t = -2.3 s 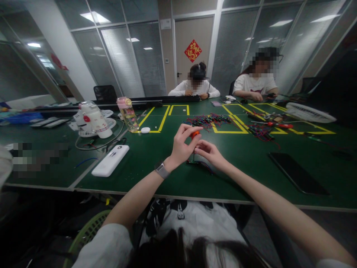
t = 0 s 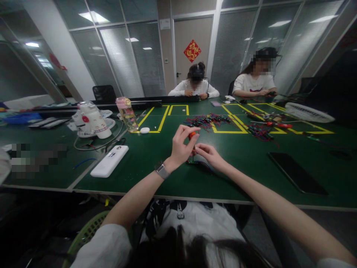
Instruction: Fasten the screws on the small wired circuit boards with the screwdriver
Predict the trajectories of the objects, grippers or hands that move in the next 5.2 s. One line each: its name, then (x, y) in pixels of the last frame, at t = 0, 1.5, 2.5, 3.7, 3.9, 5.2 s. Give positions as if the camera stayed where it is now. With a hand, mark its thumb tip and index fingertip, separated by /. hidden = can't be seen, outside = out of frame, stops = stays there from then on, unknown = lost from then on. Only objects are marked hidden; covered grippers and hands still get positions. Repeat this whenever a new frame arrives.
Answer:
right hand: (195, 148)/(193, 153) (196, 149)/(191, 145) stops

